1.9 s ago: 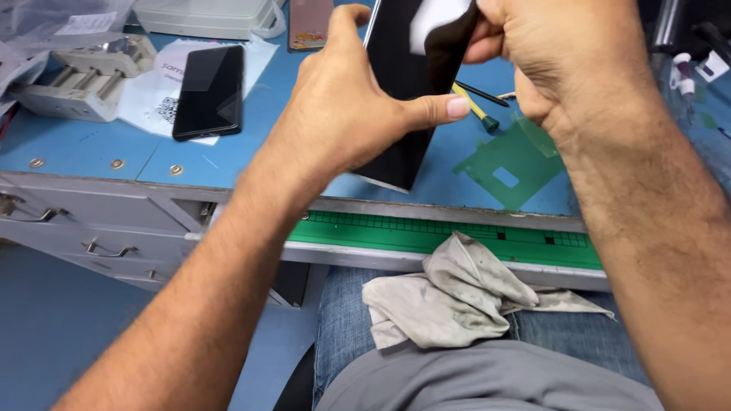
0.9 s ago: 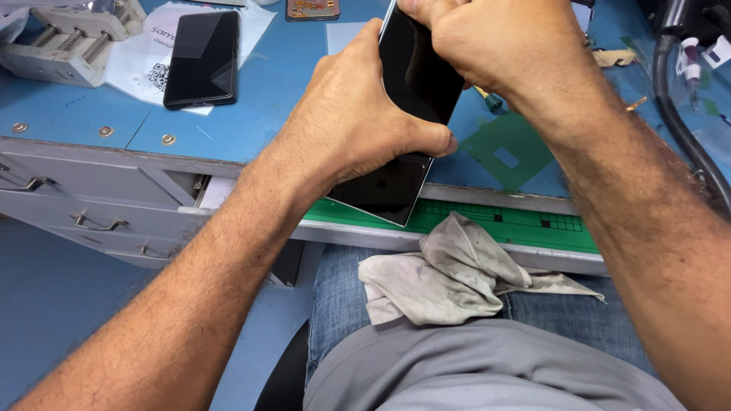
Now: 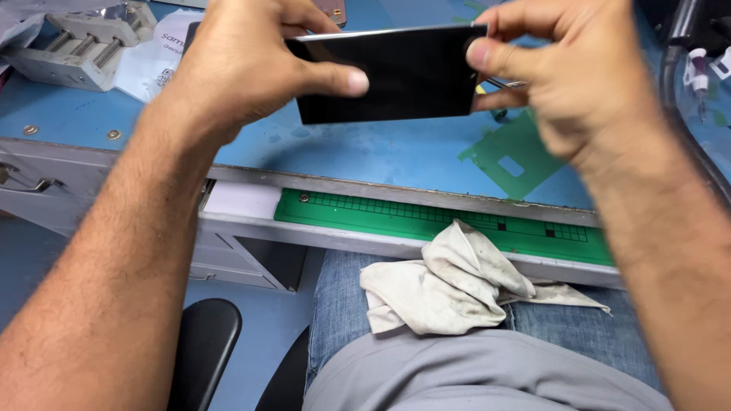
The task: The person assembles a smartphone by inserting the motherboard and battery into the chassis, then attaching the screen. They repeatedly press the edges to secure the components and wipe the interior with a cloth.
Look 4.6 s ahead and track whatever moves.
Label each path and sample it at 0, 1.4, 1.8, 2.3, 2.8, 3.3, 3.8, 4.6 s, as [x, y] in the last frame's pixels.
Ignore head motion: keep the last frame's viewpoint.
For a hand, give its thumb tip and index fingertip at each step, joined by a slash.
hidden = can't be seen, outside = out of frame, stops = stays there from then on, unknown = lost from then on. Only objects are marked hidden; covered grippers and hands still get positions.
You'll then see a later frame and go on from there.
smartphone with open back: [383, 74] [395, 93] [402, 35] [377, 55] [378, 81] [377, 78] [413, 96] [434, 109]
left hand: [358, 95]/[338, 30] [361, 65]/[340, 58] outside/[314, 42] [333, 30]/[347, 34] [341, 47]/[351, 47] [336, 43]/[351, 50] [366, 46]/[378, 48] [396, 56]/[404, 48]
right hand: [472, 48]/[475, 30] [431, 75]/[472, 80] outside/[504, 25] [482, 61]/[447, 48] [459, 100]/[429, 103] [453, 97]/[417, 123] [481, 8]/[446, 43] [446, 30]/[443, 29]

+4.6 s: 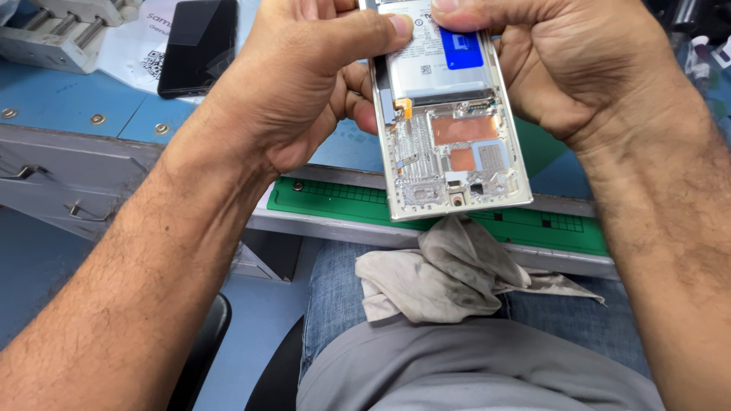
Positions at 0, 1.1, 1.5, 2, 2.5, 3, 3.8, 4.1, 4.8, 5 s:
smartphone with open back: [443, 86] [359, 78] [365, 92] [371, 101] [392, 121] [384, 129] [373, 119] [356, 102] [352, 58] [348, 64]
left hand: [404, 25]/[412, 17] [422, 18]/[509, 54] outside/[513, 89] outside/[474, 62] [402, 8]/[484, 56] [403, 26]/[456, 46] [376, 20]/[408, 45] [335, 24]/[390, 53] [295, 3]/[381, 32] [299, 2]/[368, 31]
right hand: outside [485, 10]/[480, 6] [472, 1]/[485, 13] outside outside/[451, 5] [390, 57]/[456, 16] [293, 144]/[368, 24] [297, 150]/[338, 69] [350, 73]/[416, 100] [330, 81]/[409, 101]

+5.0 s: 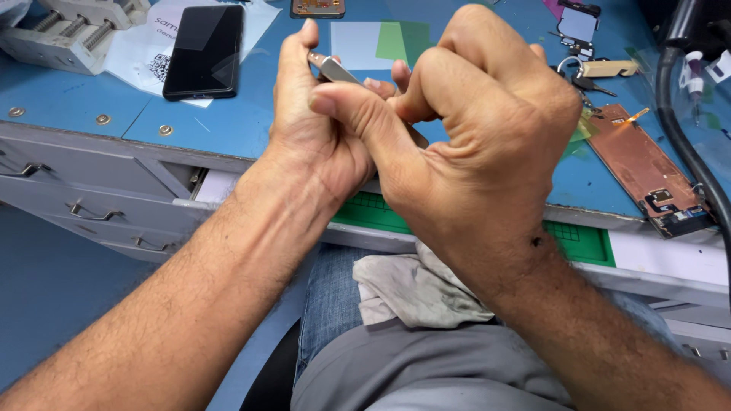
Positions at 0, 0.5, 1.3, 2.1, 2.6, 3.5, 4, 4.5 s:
smartphone with open back: [348, 78] [330, 76] [365, 49] [386, 57] [386, 51] [449, 52] [455, 53] [463, 50]
left hand: [302, 17]/[367, 46] [301, 21]/[374, 24] outside [360, 45]/outside [351, 52]/[304, 4] [456, 58]/[463, 77] [422, 41]/[450, 69] [403, 30]/[447, 45]
right hand: [333, 95]/[408, 117] [377, 119]/[430, 125] [468, 49]/[432, 60] [484, 68]/[457, 94] [497, 56]/[467, 69] [503, 62]/[463, 56] [469, 31]/[450, 40] [519, 22]/[468, 36]

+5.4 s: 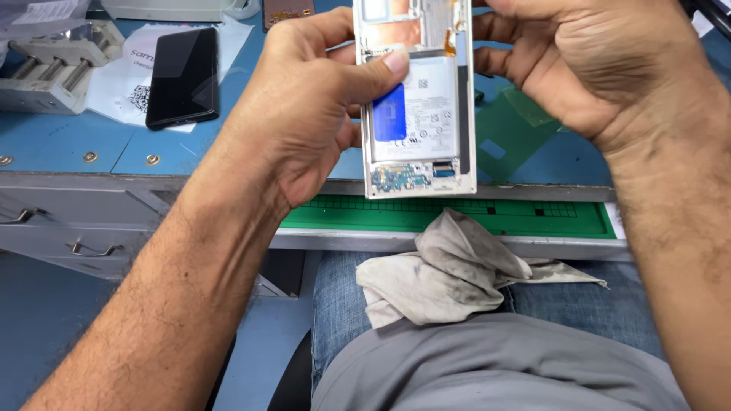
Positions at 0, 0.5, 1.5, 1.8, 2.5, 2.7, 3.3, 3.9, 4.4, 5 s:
smartphone with open back: [416, 78] [433, 117] [355, 116] [365, 120] [371, 114] [360, 114] [344, 99] [301, 51] [280, 55] [308, 73]
left hand: [402, 60]/[413, 31] [421, 98]/[421, 21] outside/[419, 54] outside/[439, 47] outside/[455, 30] outside/[425, 13] [332, 1]/[375, 31] outside [231, 15]/outside [268, 8]/[313, 22]
right hand: outside [498, 9]/[484, 32] [452, 42]/[446, 55] [445, 7]/[448, 66] outside/[425, 3] [376, 21]/outside [274, 164]/[363, 2] [333, 133]/[359, 152] [339, 129]/[348, 138] [357, 70]/[382, 144]

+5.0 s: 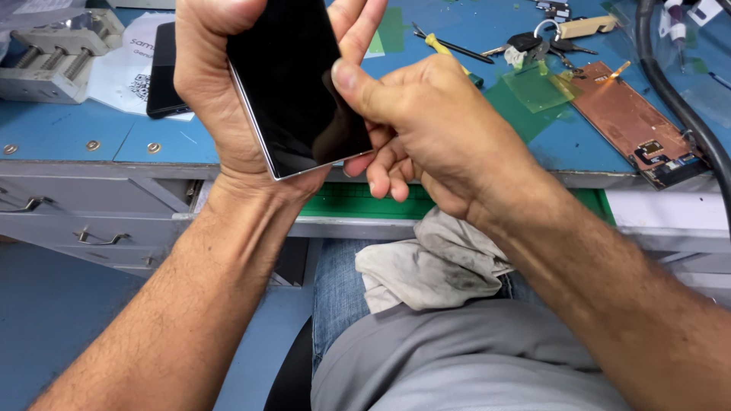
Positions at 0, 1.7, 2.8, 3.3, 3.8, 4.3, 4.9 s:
smartphone with open back: [291, 69] [312, 56] [345, 53] [365, 48] [364, 50] [363, 47] [364, 59]
left hand: [246, 2]/[294, 16] outside [343, 17]/outside [361, 69]/[357, 70] [361, 71]/[353, 78] [365, 81]/[364, 64] [363, 84]/[358, 55]
right hand: [342, 65]/[371, 139] [308, 15]/outside [390, 90]/[363, 84] [381, 72]/[364, 71] [379, 70]/[377, 104] [378, 81]/[358, 62] [376, 77]/[374, 100]

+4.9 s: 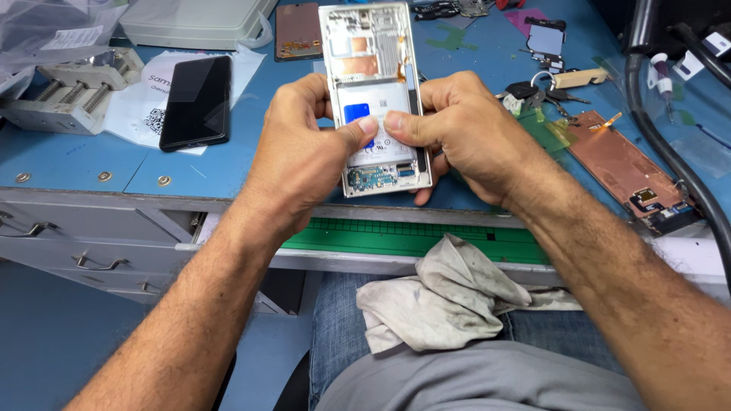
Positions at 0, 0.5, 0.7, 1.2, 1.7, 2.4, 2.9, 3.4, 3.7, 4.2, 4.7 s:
smartphone with open back: [373, 100] [345, 119] [354, 124] [369, 141] [387, 163] [387, 163] [357, 107] [384, 92] [398, 77] [408, 81] [412, 85]
left hand: [372, 121]/[367, 95] [343, 122]/[335, 128] [351, 129]/[321, 132] [481, 92]/[459, 50] [386, 45]/[381, 55] [306, 125]/[285, 124] [353, 110]/[354, 118] [374, 106]/[347, 98] [388, 132]/[356, 60] [385, 148]/[351, 65] [393, 148]/[361, 63]
right hand: [384, 115]/[381, 135] [370, 130]/[390, 47] [397, 89]/[413, 60] [413, 86]/[420, 68] [431, 77]/[449, 72] [406, 112]/[401, 102] [385, 97]/[380, 96] [392, 115]/[390, 108] [398, 142]/[395, 69] [403, 177]/[420, 102] [412, 178]/[405, 84]

